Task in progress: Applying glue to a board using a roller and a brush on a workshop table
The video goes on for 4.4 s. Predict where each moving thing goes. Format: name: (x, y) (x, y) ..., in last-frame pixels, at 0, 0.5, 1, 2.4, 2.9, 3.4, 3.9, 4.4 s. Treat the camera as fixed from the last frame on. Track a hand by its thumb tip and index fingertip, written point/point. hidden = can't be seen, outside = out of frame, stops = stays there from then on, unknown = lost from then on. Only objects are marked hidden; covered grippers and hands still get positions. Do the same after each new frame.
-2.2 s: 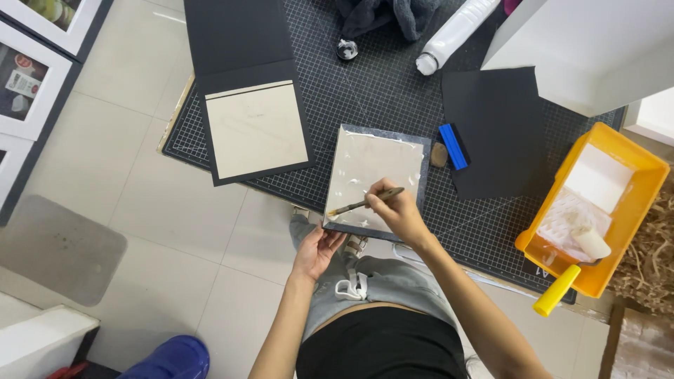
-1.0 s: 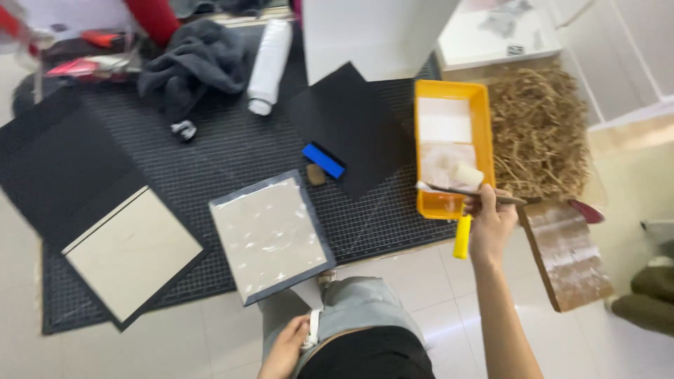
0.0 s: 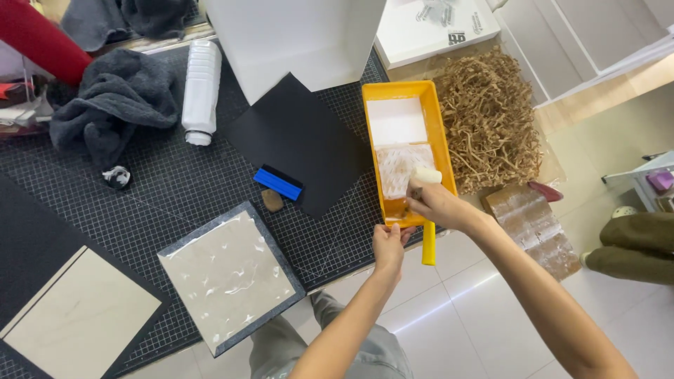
small paintbrush with dark handle: (409, 202) (414, 193) (316, 229) (181, 242) (148, 251) (173, 235) (204, 227) (242, 201)
left hand: (395, 222)/(395, 223) (395, 222)/(396, 223) (311, 328)/(319, 317) (213, 345)/(219, 341) (218, 342)/(222, 341) (219, 342)/(223, 341) (221, 341)/(225, 335) (225, 339)/(228, 332)
right hand: (404, 199)/(414, 200) (407, 197)/(417, 200) (316, 222)/(321, 228) (177, 244)/(180, 246) (147, 254)/(152, 252) (171, 237)/(175, 238) (202, 226)/(205, 229) (236, 201)/(236, 206)

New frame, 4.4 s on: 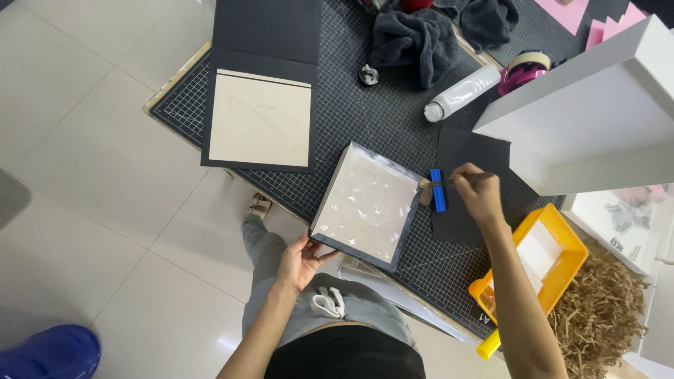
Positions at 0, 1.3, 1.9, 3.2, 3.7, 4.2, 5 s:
small paintbrush with dark handle: (457, 180) (437, 227) (427, 274) (441, 199) (404, 190) (379, 224) (362, 215)
right hand: (453, 175)/(448, 178) (435, 224)/(431, 228) (420, 266)/(415, 273) (425, 193)/(418, 202) (406, 189)/(405, 195) (376, 211)/(375, 219) (361, 202)/(361, 210)

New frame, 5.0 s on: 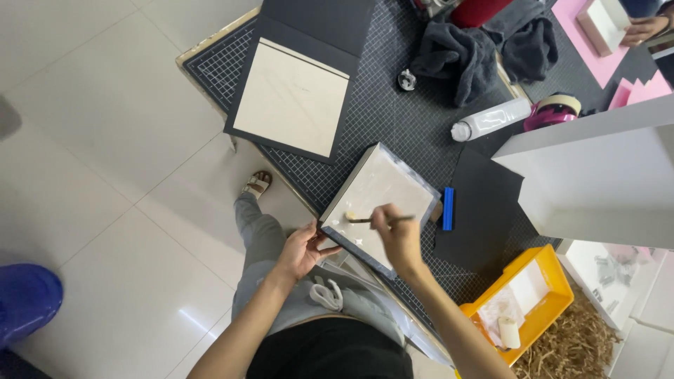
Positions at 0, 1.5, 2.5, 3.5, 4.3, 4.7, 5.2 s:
small paintbrush with dark handle: (379, 219) (388, 247) (385, 231) (392, 256) (407, 275) (438, 266) (362, 205)
right hand: (381, 206)/(379, 213) (377, 248)/(378, 252) (380, 232)/(383, 236) (383, 256)/(382, 257) (398, 272)/(397, 274) (427, 265)/(426, 268) (356, 203)/(362, 206)

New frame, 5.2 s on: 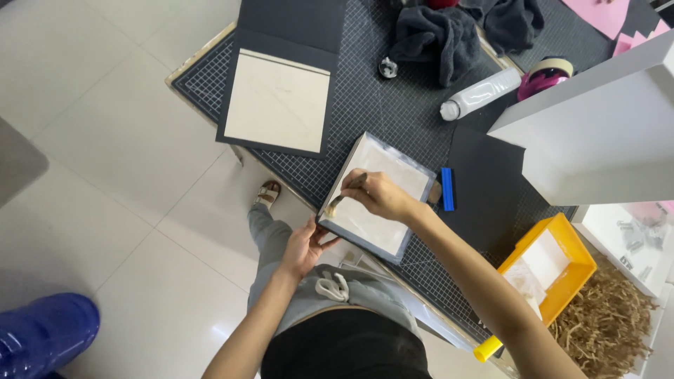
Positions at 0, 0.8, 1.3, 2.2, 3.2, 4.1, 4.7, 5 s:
small paintbrush with dark handle: (349, 193) (396, 119) (427, 151) (458, 185) (459, 190) (448, 161) (406, 225) (427, 161)
right hand: (342, 191)/(349, 194) (389, 118)/(395, 118) (421, 149)/(426, 151) (452, 178)/(458, 184) (460, 183)/(458, 189) (439, 156)/(437, 159) (405, 217)/(402, 226) (420, 153)/(420, 156)

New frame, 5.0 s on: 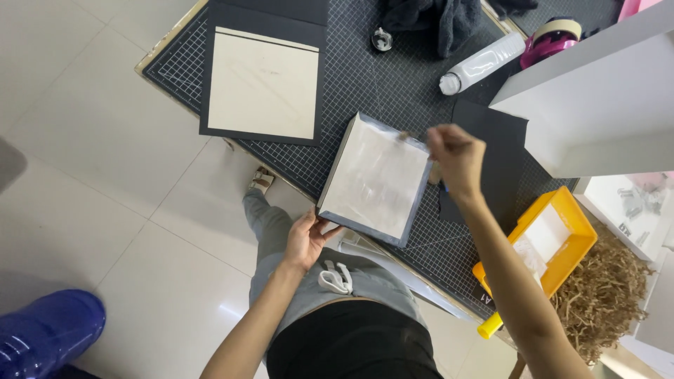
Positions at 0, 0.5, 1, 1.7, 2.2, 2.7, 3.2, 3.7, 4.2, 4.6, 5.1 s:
small paintbrush with dark handle: (434, 144) (404, 171) (412, 167) (394, 168) (384, 145) (375, 144) (358, 157) (409, 111) (422, 131) (462, 151) (467, 164)
right hand: (427, 137)/(427, 140) (402, 164)/(399, 172) (403, 156)/(402, 162) (386, 159)/(385, 165) (375, 149)/(377, 151) (364, 148)/(371, 151) (351, 169)/(355, 171) (398, 115)/(398, 108) (415, 134)/(411, 129) (453, 152)/(450, 148) (461, 159)/(460, 159)

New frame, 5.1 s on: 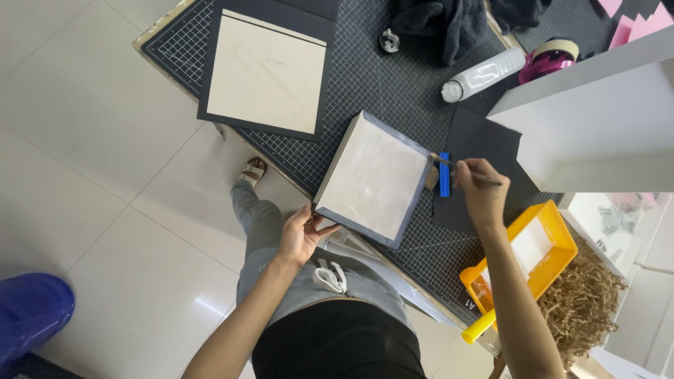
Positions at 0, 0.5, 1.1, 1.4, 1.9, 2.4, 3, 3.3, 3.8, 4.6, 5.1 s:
small paintbrush with dark handle: (467, 171) (433, 238) (365, 221) (359, 221) (427, 252) (350, 194) (371, 172) (370, 197) (408, 162) (408, 215) (439, 186)
right hand: (461, 165)/(460, 165) (423, 234)/(421, 234) (360, 221)/(360, 219) (350, 223)/(350, 221) (416, 252)/(415, 252) (344, 198)/(344, 196) (366, 174)/(365, 174) (366, 197)/(366, 197) (395, 170)/(394, 169) (407, 208)/(406, 210) (429, 190)/(429, 193)

